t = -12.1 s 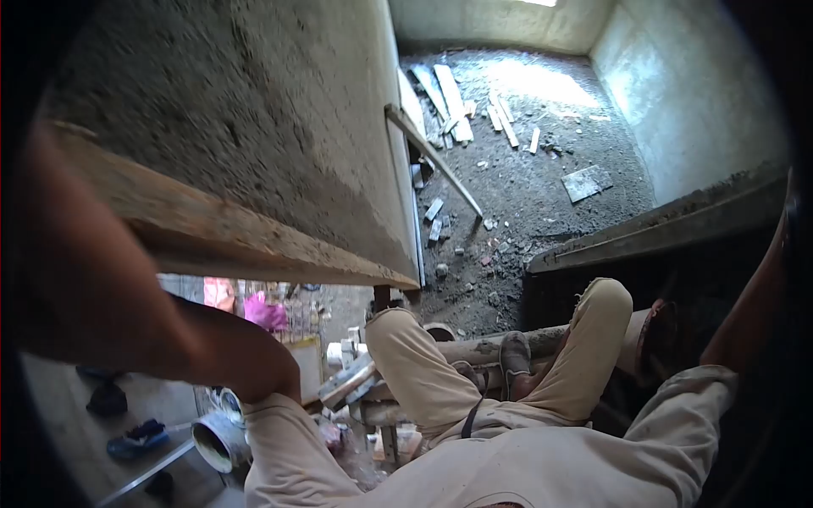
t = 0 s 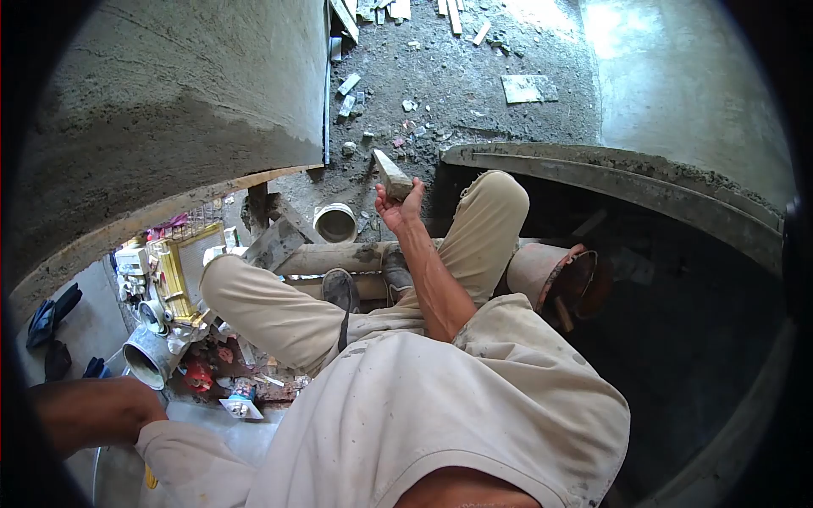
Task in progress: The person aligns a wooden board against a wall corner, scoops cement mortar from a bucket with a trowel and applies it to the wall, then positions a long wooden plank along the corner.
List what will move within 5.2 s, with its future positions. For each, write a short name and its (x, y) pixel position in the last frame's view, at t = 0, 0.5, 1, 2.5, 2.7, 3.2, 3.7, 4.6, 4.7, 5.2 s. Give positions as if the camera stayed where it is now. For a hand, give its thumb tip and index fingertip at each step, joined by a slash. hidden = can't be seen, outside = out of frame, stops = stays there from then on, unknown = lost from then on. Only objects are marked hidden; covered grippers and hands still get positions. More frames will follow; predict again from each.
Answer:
long pale wooden plank: (391, 174) (391, 173) (393, 174) (382, 174) (389, 178) (385, 208) (599, 432) hidden hidden hidden
right hand: (419, 175)/(384, 177) (417, 175)/(382, 178) (424, 184)/(387, 177) (398, 164)/(378, 174) (392, 163)/(379, 173) (400, 183)/(379, 206) (631, 398)/(597, 431) unknown

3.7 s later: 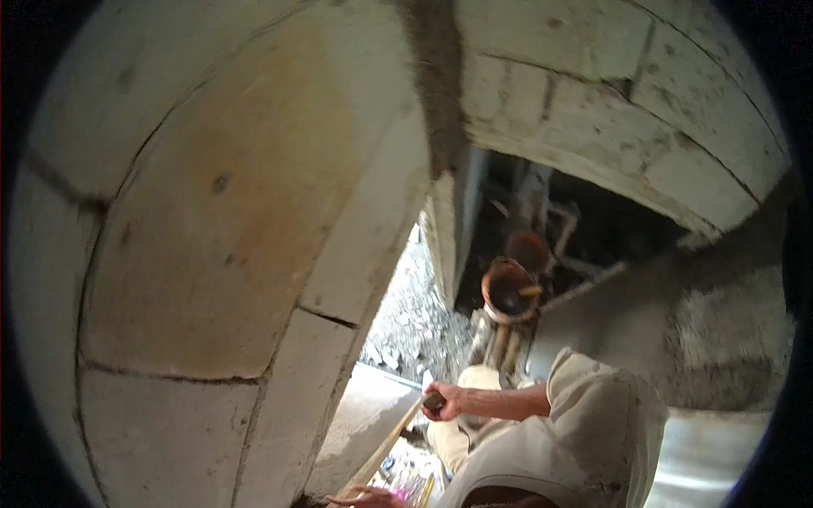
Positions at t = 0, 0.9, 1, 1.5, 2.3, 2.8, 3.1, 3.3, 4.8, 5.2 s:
long pale wooden plank: (431, 395) (475, 422) (484, 438) (517, 364) (688, 110) (708, 181) (734, 198) (730, 202) (686, 260) (711, 247)
left hand: (337, 491)/(322, 497) (403, 424)/(382, 416) (402, 418)/(381, 408) (426, 323)/(392, 287) (598, 264)/(587, 225) (717, 210)/(701, 171) (736, 222)/(728, 196) (727, 233)/(723, 211) (660, 286)/(659, 271) (694, 268)/(695, 250)
right hand: (423, 388)/(421, 400) (420, 412)/(398, 426) (427, 427)/(396, 439) (579, 460)/(607, 375) unknown

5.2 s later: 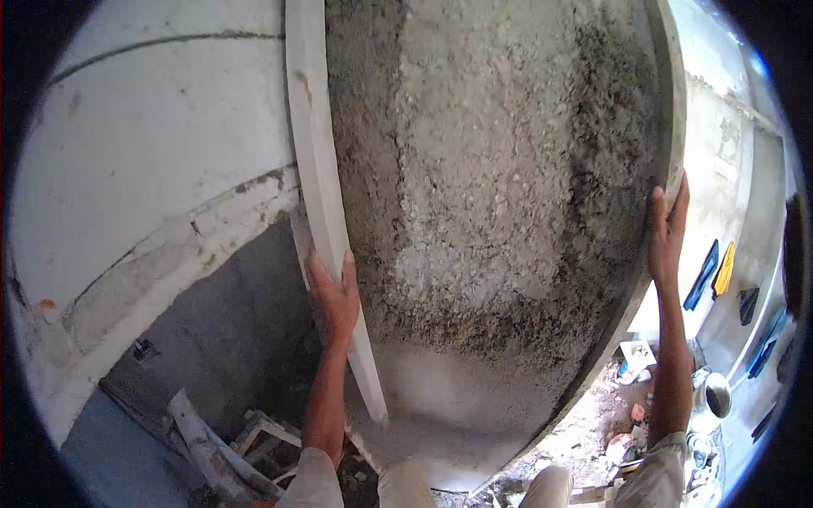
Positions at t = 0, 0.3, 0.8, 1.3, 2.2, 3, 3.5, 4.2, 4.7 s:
long pale wooden plank: (324, 203) (319, 177) (322, 150) (323, 126) (353, 247) (323, 201) (348, 101) (338, 37) (347, 99)
left hand: (349, 260)/(317, 247) (356, 293)/(320, 279) (349, 227)/(307, 205) (359, 247)/(323, 223) (364, 245)/(327, 224) (367, 308)/(338, 294) (365, 147)/(329, 118) (352, 57)/(321, 26) (372, 210)/(341, 181)
right hand: (661, 186)/(682, 166) (586, 152)/(610, 109) (557, 130)/(575, 94) (562, 134)/(576, 103) (553, 140)/(574, 110) (555, 138)/(573, 106) stops

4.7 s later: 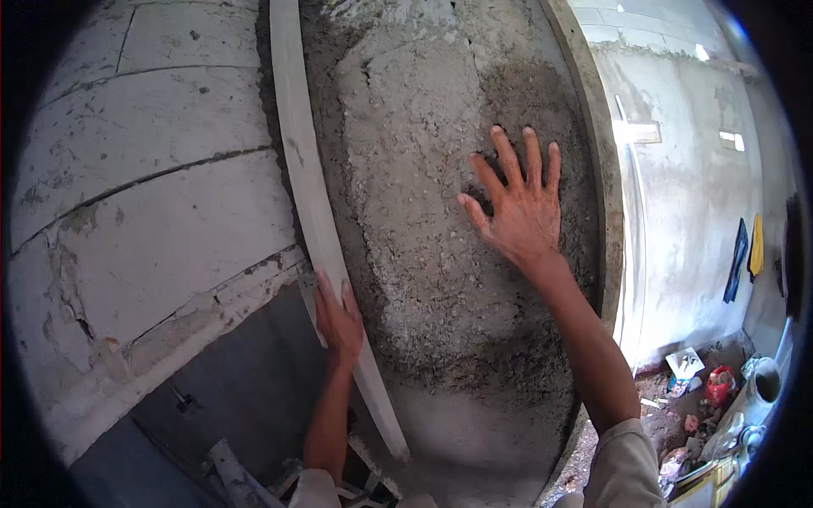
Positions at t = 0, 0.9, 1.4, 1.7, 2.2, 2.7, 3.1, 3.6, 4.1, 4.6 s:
long pale wooden plank: (310, 197) (314, 233) (356, 314) (327, 284) (324, 296) (329, 275) (323, 261) (318, 285) (305, 207) (293, 170)
left hand: (344, 279)/(315, 260) (317, 203)/(288, 183) (366, 315)/(336, 299) (332, 245)/(298, 225) (339, 312)/(312, 299) (357, 321)/(330, 309) (317, 205)/(290, 186) (337, 308)/(310, 296) (312, 192)/(285, 171) (305, 177)/(279, 157)

